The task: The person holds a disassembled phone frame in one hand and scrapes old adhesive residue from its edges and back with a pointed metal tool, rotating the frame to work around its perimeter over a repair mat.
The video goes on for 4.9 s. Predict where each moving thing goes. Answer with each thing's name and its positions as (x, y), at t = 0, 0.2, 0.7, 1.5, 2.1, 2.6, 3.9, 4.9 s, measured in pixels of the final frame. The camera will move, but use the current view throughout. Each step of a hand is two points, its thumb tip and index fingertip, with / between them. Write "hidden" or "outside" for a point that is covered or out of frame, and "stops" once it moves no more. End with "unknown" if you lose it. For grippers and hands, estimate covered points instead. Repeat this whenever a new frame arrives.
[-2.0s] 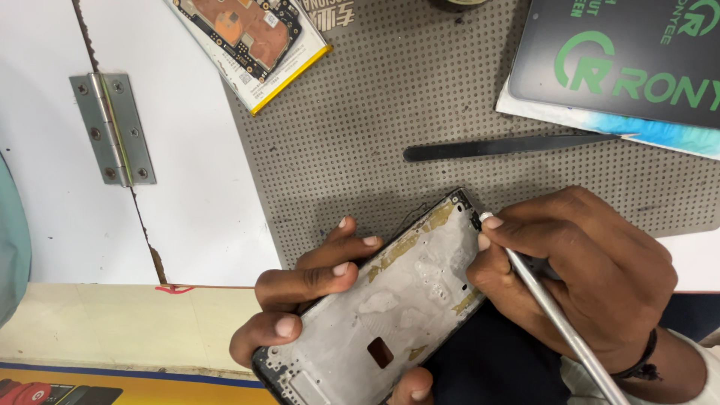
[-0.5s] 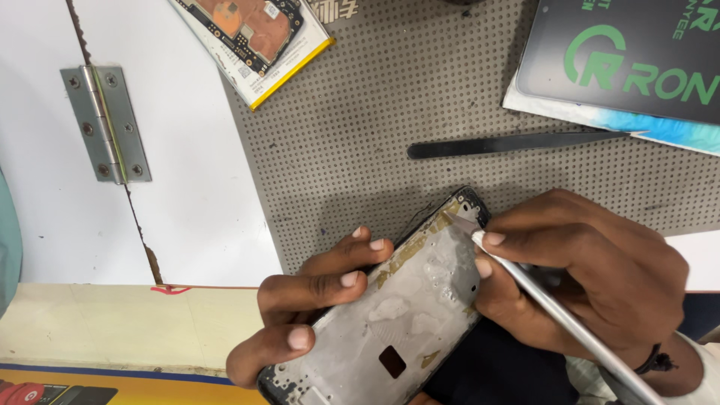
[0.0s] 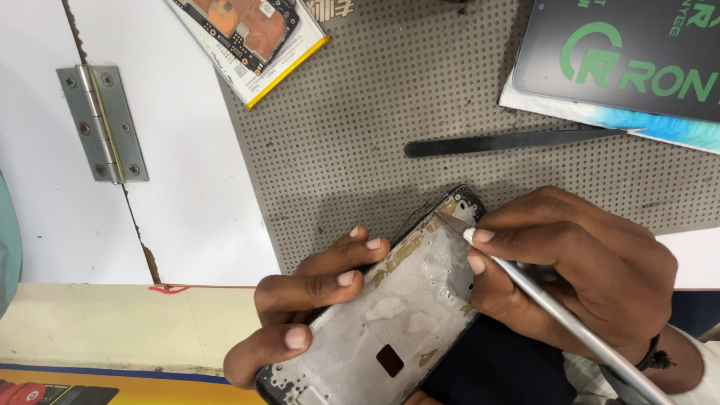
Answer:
left hand: (389, 370)/(300, 322) (401, 369)/(298, 321) (420, 380)/(303, 329) (424, 383)/(307, 323) (419, 370)/(306, 309) (385, 375)/(311, 329) (305, 362)/(305, 328) (300, 353)/(312, 338)
right hand: (461, 265)/(490, 238) (463, 264)/(493, 237) (469, 240)/(505, 229) (506, 231)/(524, 227) (478, 232)/(514, 222) (475, 233)/(512, 227) (468, 253)/(499, 232) (463, 255)/(494, 234)

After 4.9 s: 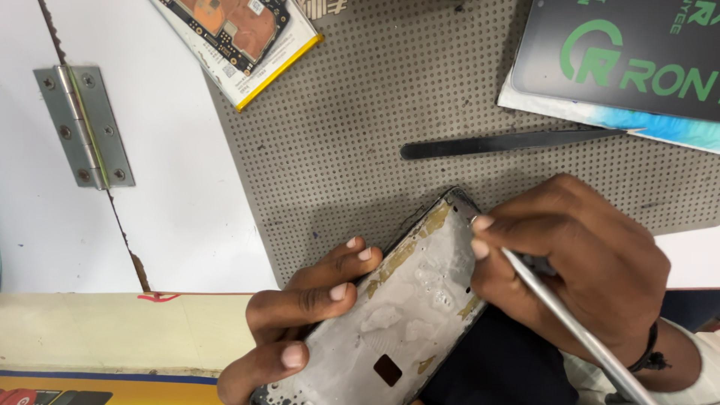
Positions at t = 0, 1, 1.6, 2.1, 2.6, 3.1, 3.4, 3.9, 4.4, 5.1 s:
disassembled phone frame: (374, 321) (374, 321) (374, 321) (373, 320) (374, 320) (376, 322) (375, 320) (372, 315) (368, 313) (364, 307)
silver metal scalpel: (555, 306) (547, 310) (546, 310) (546, 308) (560, 310) (557, 307) (569, 303) (575, 302) (582, 289) (580, 294)
left hand: (296, 361)/(307, 346) (292, 370)/(302, 349) (324, 374)/(305, 339) (314, 373)/(302, 342) (284, 369)/(289, 333) (313, 372)/(304, 347) (356, 383)/(310, 344) (423, 393)/(295, 335) (412, 359)/(281, 328) (399, 342)/(290, 319)
right hand: (461, 257)/(492, 236) (456, 267)/(481, 246) (454, 271)/(478, 245) (452, 265)/(481, 244) (468, 236)/(503, 224) (487, 234)/(511, 221) (474, 234)/(505, 217) (485, 228)/(510, 215) (483, 232)/(506, 209) (478, 219)/(510, 208)

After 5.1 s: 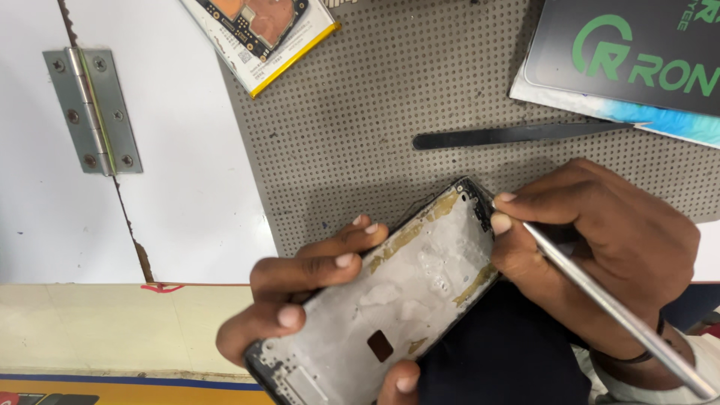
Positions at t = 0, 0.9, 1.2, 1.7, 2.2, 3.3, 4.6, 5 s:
disassembled phone frame: (374, 297) (345, 265) (348, 233) (345, 228) (340, 226) (355, 234) stops
silver metal scalpel: (586, 286) (582, 277) (594, 297) (626, 250) (627, 247) (594, 217) (573, 208) (562, 224)
left hand: (409, 332)/(299, 309) (233, 353)/(187, 167) (191, 327)/(242, 90) (207, 336)/(244, 82) (211, 323)/(243, 87) (243, 289)/(293, 87) (243, 291)/(294, 76) (236, 282)/(298, 82)
right hand: (484, 213)/(517, 201) (478, 214)/(500, 195) (492, 235)/(511, 221) (532, 243)/(527, 207) (538, 250)/(529, 213) (496, 223)/(486, 183) (477, 214)/(479, 178) (464, 209)/(478, 180)

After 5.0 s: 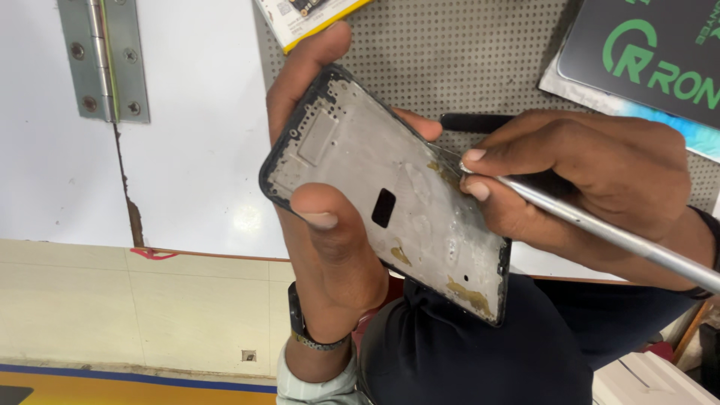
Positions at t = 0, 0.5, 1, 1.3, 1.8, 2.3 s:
silver metal scalpel: (574, 216) (591, 199) (608, 194) (600, 198) (588, 203) (567, 192)
left hand: (302, 215)/(335, 46) (310, 217)/(339, 43) (307, 227)/(337, 48) (312, 229)/(340, 51) (318, 232)/(346, 39) (317, 223)/(342, 57)
right hand: (477, 198)/(494, 169) (485, 192)/(497, 163) (508, 179)/(518, 155) (488, 186)/(497, 162) (469, 183)/(485, 153) (449, 168)/(462, 141)

